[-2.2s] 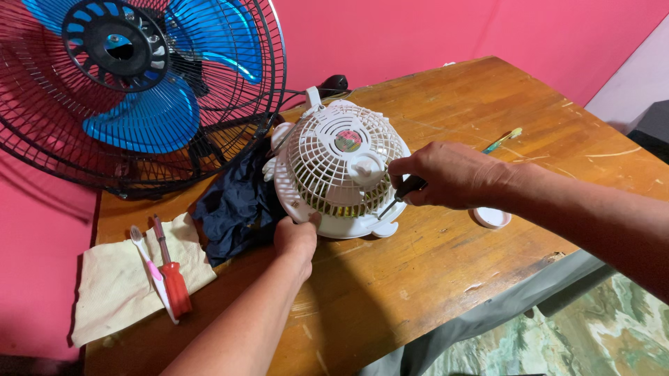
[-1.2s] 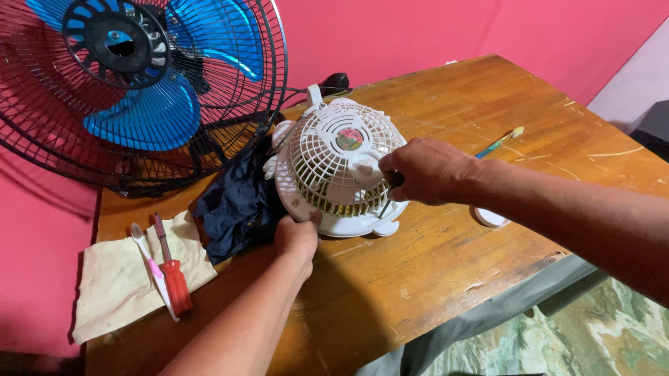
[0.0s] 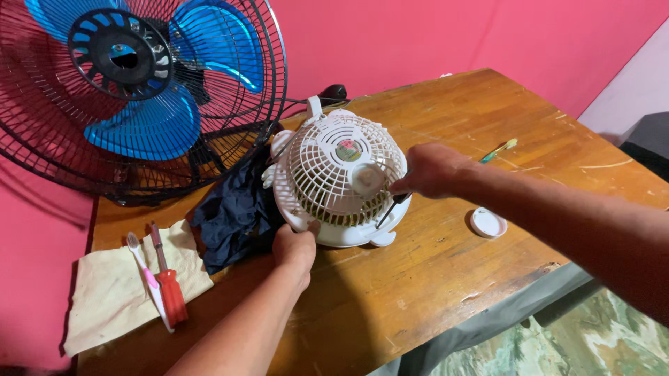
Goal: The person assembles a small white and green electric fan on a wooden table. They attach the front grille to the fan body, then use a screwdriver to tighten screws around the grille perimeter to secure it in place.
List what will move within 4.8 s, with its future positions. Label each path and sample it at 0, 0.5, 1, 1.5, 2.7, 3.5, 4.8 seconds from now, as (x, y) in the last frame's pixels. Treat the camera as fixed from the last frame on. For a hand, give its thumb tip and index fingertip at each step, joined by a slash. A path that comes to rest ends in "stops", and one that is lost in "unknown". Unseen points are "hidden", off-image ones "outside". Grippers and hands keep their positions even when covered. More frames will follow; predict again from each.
black-handled screwdriver: (398, 198) (382, 200) (383, 194) (390, 208) (538, 217) (483, 209) (481, 202)
dark navy cloth: (235, 213) (235, 213) (235, 213) (235, 213) (235, 213) (235, 203) (207, 222)
left hand: (317, 224)/(309, 225) (313, 222)/(307, 222) (312, 224)/(308, 223) (314, 218)/(310, 224) (352, 231)/(345, 236) (233, 233)/(247, 216) (318, 216)/(310, 219)
right hand: (394, 192)/(409, 184) (370, 194)/(383, 179) (386, 184)/(378, 175) (395, 216)/(402, 201) (515, 230)/(532, 239) (482, 228)/(488, 215) (473, 211)/(484, 202)

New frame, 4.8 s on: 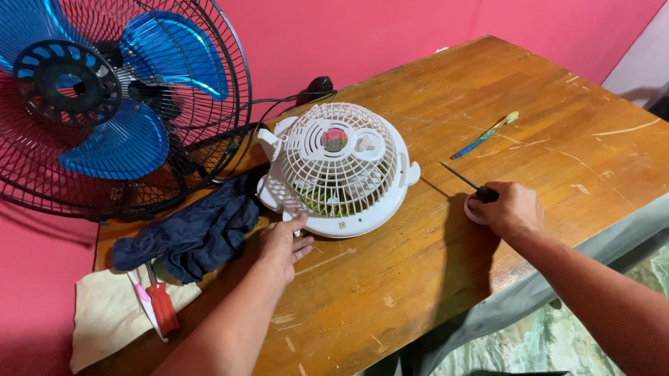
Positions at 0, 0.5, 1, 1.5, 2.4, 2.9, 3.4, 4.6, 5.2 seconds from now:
black-handled screwdriver: (479, 190) (476, 177) (399, 206) (398, 203) (439, 207) (432, 207) (403, 197) (380, 194) (377, 208)
left hand: (306, 218)/(300, 221) (318, 219)/(307, 222) (325, 219)/(314, 219) (329, 220)/(318, 222) (327, 220)/(317, 218) (325, 218)/(317, 214) (322, 218)/(316, 213) (324, 219)/(312, 213) (322, 216)/(301, 209)
right hand: (470, 201)/(483, 190) (458, 189)/(463, 190) (380, 221)/(386, 217) (374, 216)/(384, 216) (429, 220)/(445, 217) (438, 214)/(442, 194) (410, 200)/(407, 184) (387, 197)/(384, 192) (365, 193)/(389, 185)

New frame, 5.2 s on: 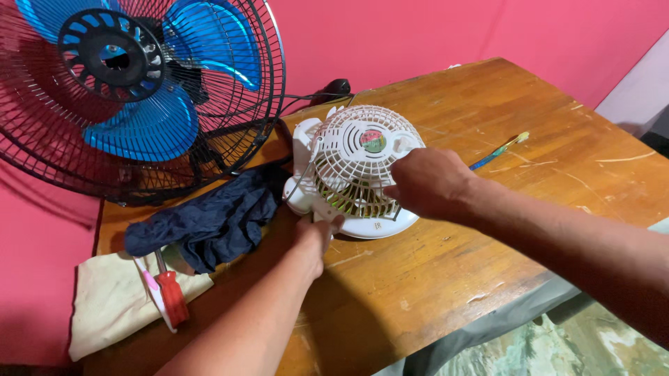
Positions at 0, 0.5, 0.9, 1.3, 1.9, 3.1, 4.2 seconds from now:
black-handled screwdriver: (399, 209) (398, 196) (391, 207) (394, 209) (396, 201) (404, 194) (412, 188)
left hand: (335, 214)/(312, 205) (339, 213)/(323, 206) (331, 204)/(317, 201) (328, 204)/(316, 206) (399, 211)/(390, 180) (411, 210)/(405, 191) (415, 206)/(414, 192)
right hand: (389, 194)/(413, 188) (395, 195)/(411, 172) (379, 202)/(382, 172) (394, 200)/(383, 169) (379, 178)/(379, 179) (402, 184)/(414, 175) (411, 187)/(426, 178)

